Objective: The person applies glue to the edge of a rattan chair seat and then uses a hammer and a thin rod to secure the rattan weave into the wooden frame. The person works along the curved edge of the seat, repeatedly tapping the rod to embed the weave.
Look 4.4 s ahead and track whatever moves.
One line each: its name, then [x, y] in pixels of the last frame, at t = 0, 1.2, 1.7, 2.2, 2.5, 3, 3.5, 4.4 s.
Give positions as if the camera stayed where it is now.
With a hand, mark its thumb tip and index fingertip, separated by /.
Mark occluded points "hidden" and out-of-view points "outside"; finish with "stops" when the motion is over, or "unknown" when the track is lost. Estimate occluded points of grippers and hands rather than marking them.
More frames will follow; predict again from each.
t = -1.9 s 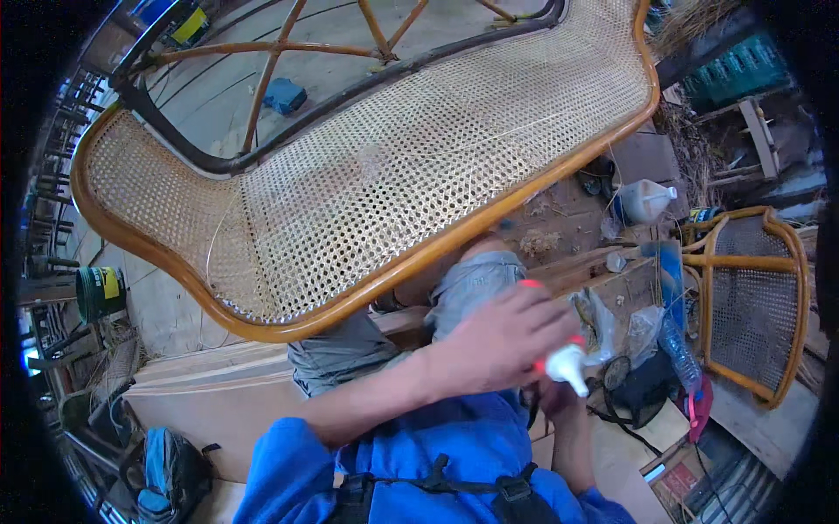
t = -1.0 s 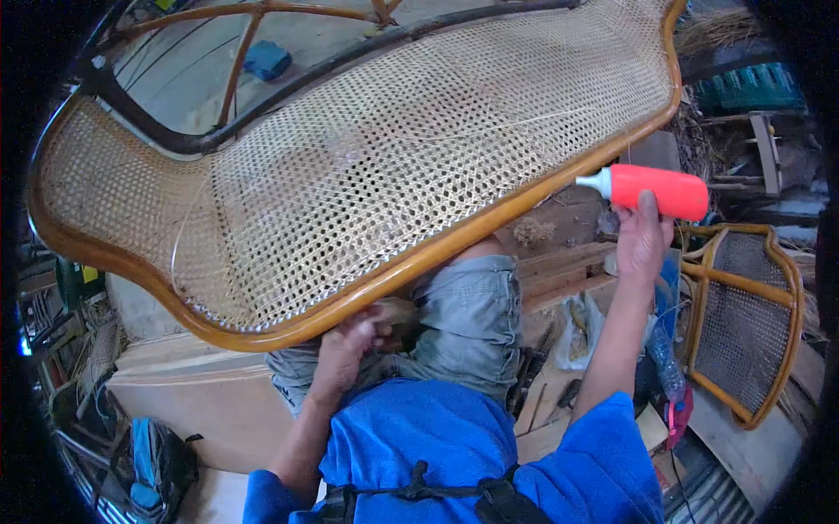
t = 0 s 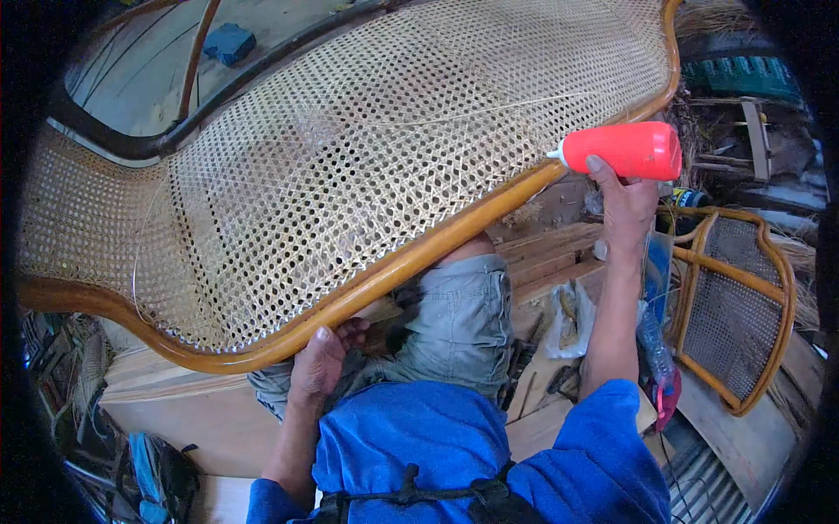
rattan chair with woven cane: [341, 183] [331, 191] stops
red glue bottle with white nozzle: [619, 151] [631, 168] [618, 155] [644, 159] [620, 158] [612, 152] [615, 160] [611, 164]
right hand: [592, 158]/[608, 142] [617, 167]/[635, 154] [590, 160]/[606, 144] [624, 162]/[646, 142] [598, 163]/[616, 144] [587, 162]/[601, 145] [588, 163]/[606, 145] [587, 170]/[605, 149]

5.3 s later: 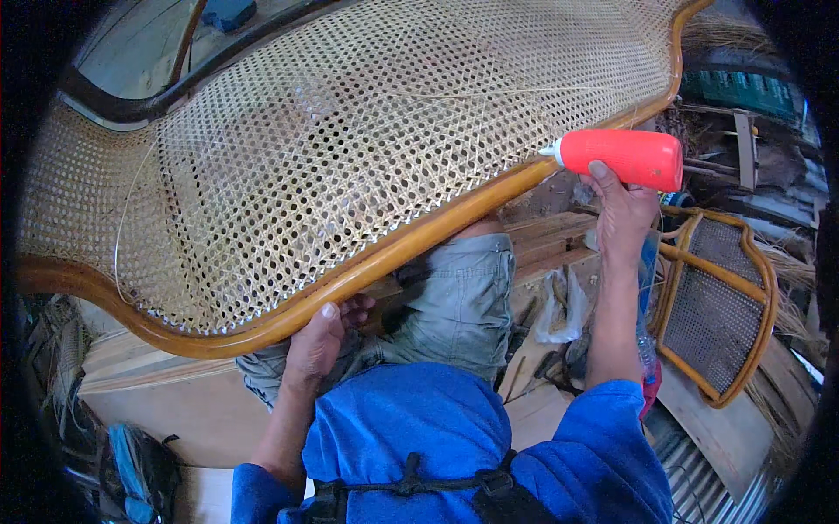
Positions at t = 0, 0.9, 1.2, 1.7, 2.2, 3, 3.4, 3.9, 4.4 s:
right hand: [598, 161]/[610, 147] [595, 164]/[611, 148] [586, 168]/[604, 148] [578, 162]/[601, 148] [585, 161]/[600, 149] [603, 160]/[620, 142] [584, 162]/[596, 149] [575, 171]/[598, 148] [579, 172]/[600, 147]

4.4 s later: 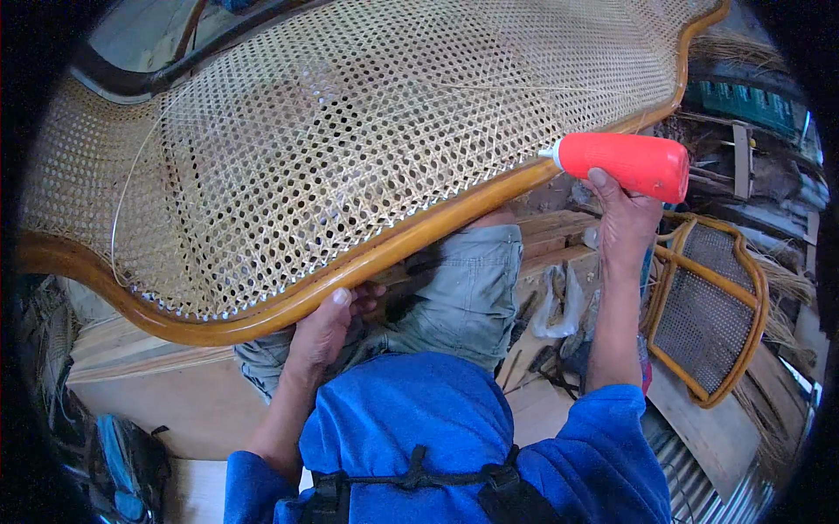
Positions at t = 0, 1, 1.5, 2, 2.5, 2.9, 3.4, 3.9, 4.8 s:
rattan chair with woven cane: [341, 151] [339, 152] [338, 153] [339, 151] [342, 146] [352, 141] [349, 134] [341, 137] [311, 148]
red glue bottle with white nozzle: [620, 164] [627, 170] [606, 167] [667, 177] [639, 188] [632, 206] [602, 200] [489, 214] hidden
left hand: [343, 290]/[362, 271] [343, 289]/[361, 269] [346, 290]/[364, 269] [343, 290]/[362, 272] [344, 289]/[362, 269] [339, 288]/[361, 270] [332, 281]/[356, 264] [334, 291]/[359, 277] [366, 285]/[389, 279]
right hand: [592, 170]/[614, 148] [598, 176]/[622, 152] [580, 174]/[600, 154] [630, 173]/[662, 158] [638, 192]/[646, 175] [634, 206]/[640, 194] [606, 195]/[603, 194] [473, 199]/[470, 201] [496, 196]/[502, 193]

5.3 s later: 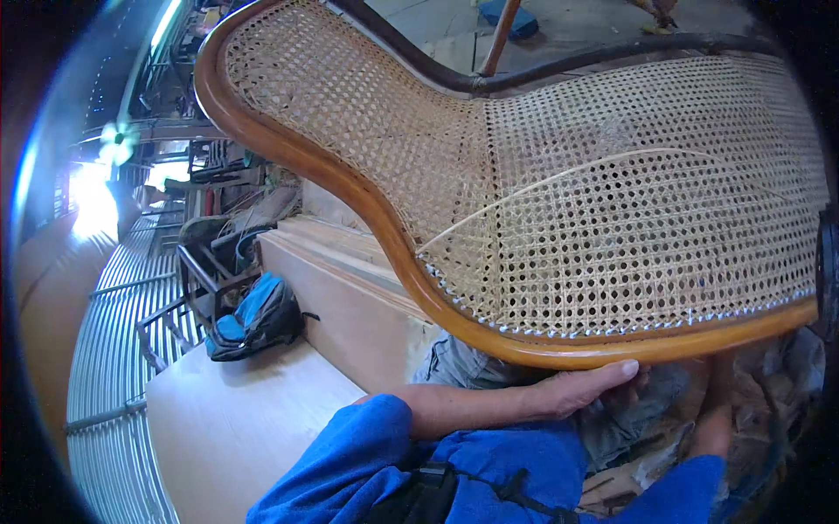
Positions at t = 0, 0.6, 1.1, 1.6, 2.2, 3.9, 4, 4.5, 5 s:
rattan chair with woven cane: [590, 196] [566, 237] [645, 182] [577, 179] [555, 198] stops
small thin rattan peg: hidden hidden hidden hidden hidden [486, 369] [483, 357] [483, 394] [484, 381]
left hand: [630, 365]/[644, 370] [329, 250]/[355, 230] [316, 142]/[323, 124] [321, 184]/[313, 164] [321, 176]/[317, 155] [494, 369]/[502, 375] [476, 362]/[495, 367] [470, 388]/[471, 389] [474, 376]/[486, 373]
right hand: [736, 318]/[742, 315] [708, 358]/[705, 347] [719, 333]/[720, 313] [739, 320]/[736, 302] [634, 458]/[639, 454] [499, 416]/[505, 402] [495, 417]/[501, 403] [486, 408]/[501, 393] [485, 391]/[489, 379]

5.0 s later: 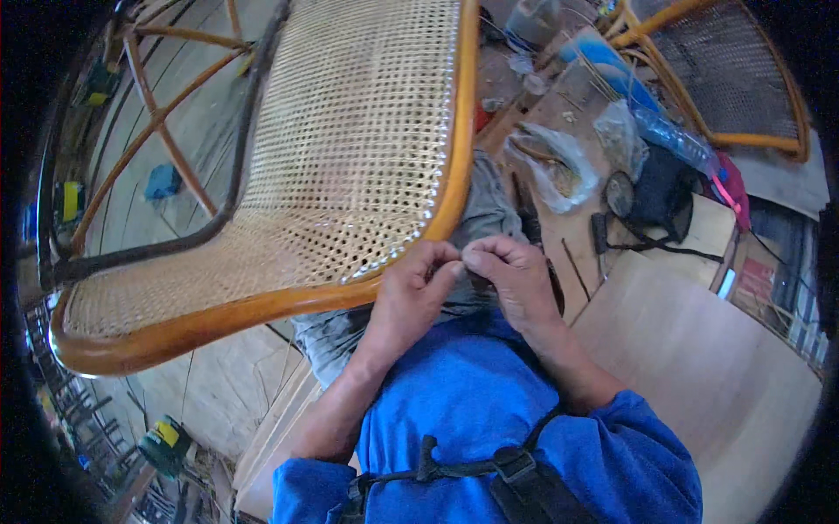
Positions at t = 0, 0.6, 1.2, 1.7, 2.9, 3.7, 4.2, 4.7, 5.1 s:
black-handled scissors: hidden hidden hidden [549, 274] [541, 266] [542, 254] [581, 263] [562, 270] [541, 286]
hammer with black grip: hidden [543, 265] [575, 270] [583, 264] stops
small thin rattan peg: [463, 259] hidden hidden hidden [523, 236] [526, 242] [528, 218] [513, 205] [529, 277]
left hand: [455, 268]/[456, 260] [476, 274]/[477, 281] [473, 271]/[474, 270] [497, 261]/[500, 265] [528, 242]/[527, 246] [529, 244]/[525, 250] [528, 223]/[530, 227] [516, 213]/[513, 207] [528, 273]/[526, 278]
right hand: [471, 256]/[463, 257] [534, 272]/[541, 265] [554, 259]/[558, 245] [550, 284]/[555, 277] [527, 276]/[527, 257] [525, 272]/[530, 254] [599, 240]/[561, 240] [562, 265]/[540, 267] [542, 273]/[546, 256]

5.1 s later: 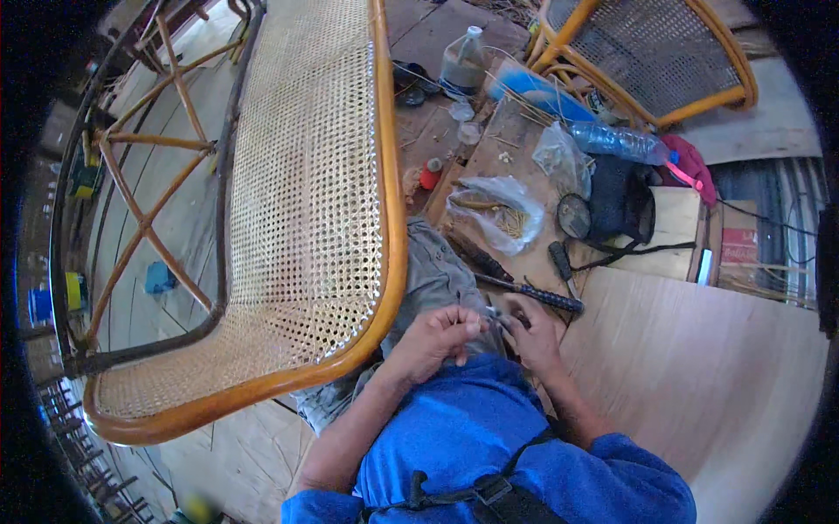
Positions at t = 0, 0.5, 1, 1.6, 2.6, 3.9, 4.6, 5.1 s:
black-handled scissors: [509, 327] [551, 341] [551, 341] [551, 341] [551, 341] hidden hidden hidden
hammer with black grip: [537, 295] [537, 295] [537, 295] [537, 295] [538, 308] [362, 394] hidden hidden
small thin rattan peg: [482, 326] [483, 317] hidden hidden hidden [329, 352] [342, 351] [352, 350]
left hand: [479, 324]/[481, 328] [479, 321]/[479, 321] [468, 314]/[472, 319] [444, 330]/[447, 335] [451, 332]/[451, 334] [352, 410]/[351, 405] [325, 347]/[331, 332] [341, 335]/[342, 331]
right hand: [504, 316]/[507, 298] [487, 319]/[486, 315] [499, 301]/[494, 297] [507, 281]/[509, 274] [524, 286]/[526, 280] [331, 344]/[333, 345] [374, 331]/[372, 331] [354, 351]/[355, 346]

